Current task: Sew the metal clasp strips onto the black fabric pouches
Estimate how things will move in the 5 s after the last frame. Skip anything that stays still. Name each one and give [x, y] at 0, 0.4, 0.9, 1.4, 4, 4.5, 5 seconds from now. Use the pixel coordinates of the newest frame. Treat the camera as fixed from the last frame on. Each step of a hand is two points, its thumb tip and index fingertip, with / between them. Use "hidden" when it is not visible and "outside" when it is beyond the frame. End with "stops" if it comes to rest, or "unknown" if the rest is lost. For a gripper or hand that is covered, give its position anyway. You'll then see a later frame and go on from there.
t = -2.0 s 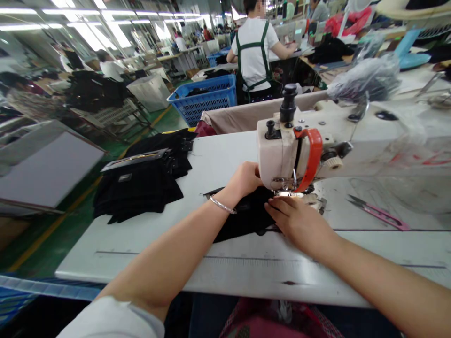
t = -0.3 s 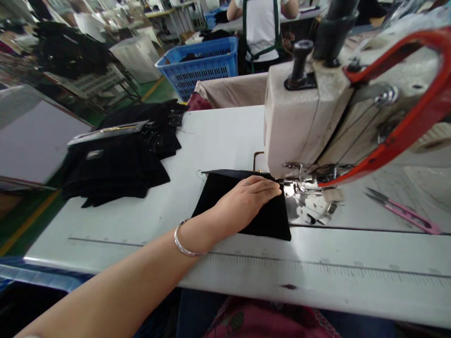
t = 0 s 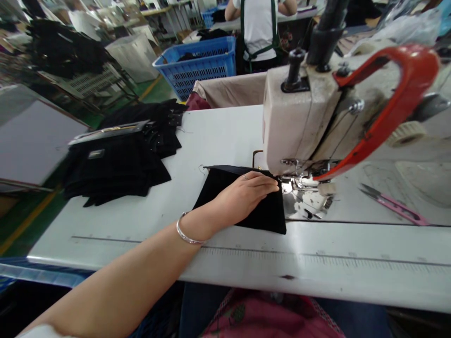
metal swing-away sewing guide: [305, 200] [305, 200] hidden hidden hidden [301, 189] [302, 189]
left hand: [267, 195]/[282, 192] [266, 196]/[282, 192] [261, 199]/[282, 191] [263, 199]/[282, 190] [261, 198]/[281, 191] [282, 236]/[283, 213] [269, 212]/[279, 209]

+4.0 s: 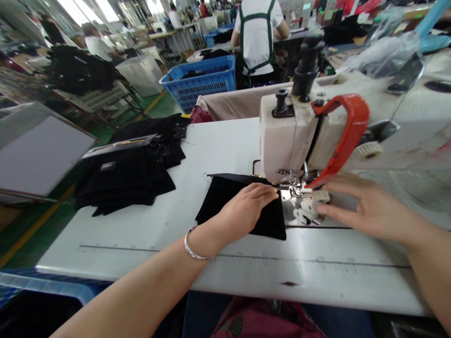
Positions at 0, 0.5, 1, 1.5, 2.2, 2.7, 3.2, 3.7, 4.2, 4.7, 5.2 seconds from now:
black fabric pouch with clasp strip: [242, 205] [244, 204] [243, 201] [243, 202] [243, 203] [243, 191] [244, 188] [244, 188] [244, 188] [244, 183] [243, 176]
left hand: [262, 205]/[280, 197] [282, 240]/[282, 218] [269, 218]/[278, 215] [269, 220]/[279, 218] [276, 225]/[289, 214] [274, 212]/[285, 205] [279, 216]/[285, 217] [279, 218]/[286, 219] [279, 209]/[287, 208] [278, 206]/[285, 206] [280, 197]/[280, 200]

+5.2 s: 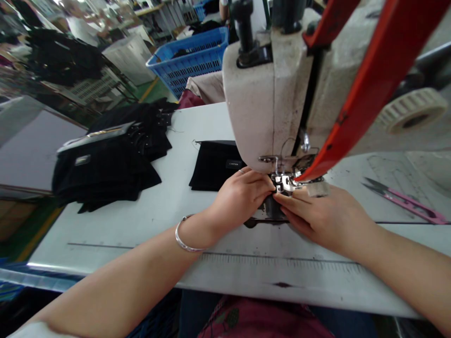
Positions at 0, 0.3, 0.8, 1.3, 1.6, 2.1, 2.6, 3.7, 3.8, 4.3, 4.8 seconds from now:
black fabric pouch with clasp strip: [231, 166] [231, 167] [232, 168] [231, 166] [232, 165] [230, 162] [230, 162] [257, 247] [255, 247] [264, 257] [257, 252]
left hand: [274, 189]/[274, 193] [272, 189]/[275, 192] [274, 191]/[277, 194] [271, 184]/[272, 190] [270, 188]/[274, 192] [264, 182]/[272, 186] [264, 180]/[272, 185] [266, 204]/[280, 200] [264, 199]/[278, 197] [276, 206]/[280, 204] [269, 214]/[282, 203]
right hand: [287, 209]/[277, 199] [288, 210]/[277, 202] [288, 211]/[278, 203] [286, 208]/[276, 198] [290, 207]/[280, 195] [289, 203]/[281, 192] [288, 202]/[280, 193] [292, 227]/[277, 223] [292, 229]/[276, 225] [291, 231]/[296, 238] [295, 225]/[281, 220]

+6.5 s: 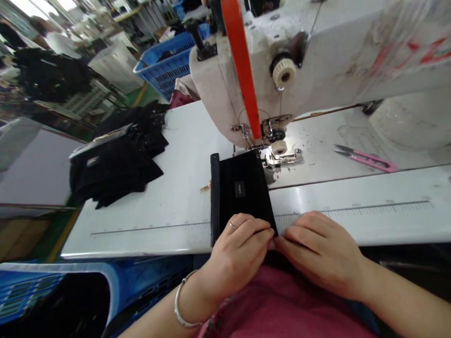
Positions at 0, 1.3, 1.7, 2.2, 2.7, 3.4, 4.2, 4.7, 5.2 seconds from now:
black fabric pouch with clasp strip: [241, 192] [239, 189] [237, 180] [233, 159] [229, 144] [225, 135] [214, 138] [224, 188] [227, 193]
left hand: [268, 239]/[279, 236] [268, 241]/[275, 229] [263, 223]/[270, 204] [254, 200]/[263, 197] [252, 175]/[261, 173] [249, 159]/[257, 162] [247, 155]/[254, 157] [252, 180]/[260, 172] [255, 181]/[262, 171]
right hand: [287, 246]/[277, 244] [286, 244]/[271, 237] [280, 232]/[266, 224] [271, 203]/[263, 196] [269, 179]/[263, 172] [268, 174]/[262, 166] [269, 175]/[262, 168] [278, 177]/[260, 173] [277, 181]/[261, 177]

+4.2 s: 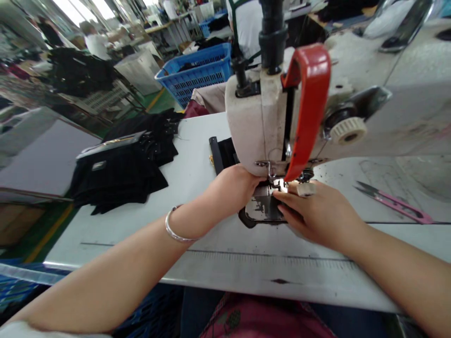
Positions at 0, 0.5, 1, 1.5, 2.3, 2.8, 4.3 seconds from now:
black fabric pouch with clasp strip: [228, 157] [233, 213] [236, 220] [237, 219] [235, 201] [233, 185] [235, 181]
metal swing-away sewing guide: [290, 187] [290, 187] [290, 187] [290, 187] [290, 187] [298, 199] hidden
left hand: [260, 179]/[267, 182] [264, 208]/[273, 200] [268, 211]/[276, 199] [279, 253]/[279, 217] [276, 229]/[278, 206] [274, 212]/[275, 192] [271, 205]/[275, 205]
right hand: [283, 205]/[275, 195] [293, 209]/[273, 201] [291, 213]/[274, 206] [294, 211]/[278, 210] [294, 209]/[278, 198] [297, 197]/[291, 191] [283, 206]/[279, 206]

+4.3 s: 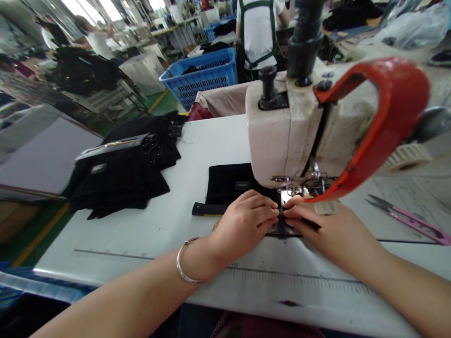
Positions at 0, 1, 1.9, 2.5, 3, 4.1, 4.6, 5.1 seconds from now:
black fabric pouch with clasp strip: [241, 189] [240, 184] [240, 179] [240, 179] [229, 180] hidden hidden hidden
black fabric pouch with clasp strip: [107, 173] [107, 173] [107, 173] [107, 173] [107, 173] [107, 173] [120, 178] [102, 179]
left hand: [279, 216]/[283, 217] [277, 211]/[283, 210] [275, 201]/[280, 202] [275, 199]/[281, 201] [271, 198]/[278, 199] outside [120, 186]/[118, 177] [78, 163]/[79, 158]
right hand: [292, 218]/[287, 217] [294, 210]/[286, 211] [292, 201]/[287, 200] [288, 202]/[286, 201] [287, 201]/[283, 200] unknown

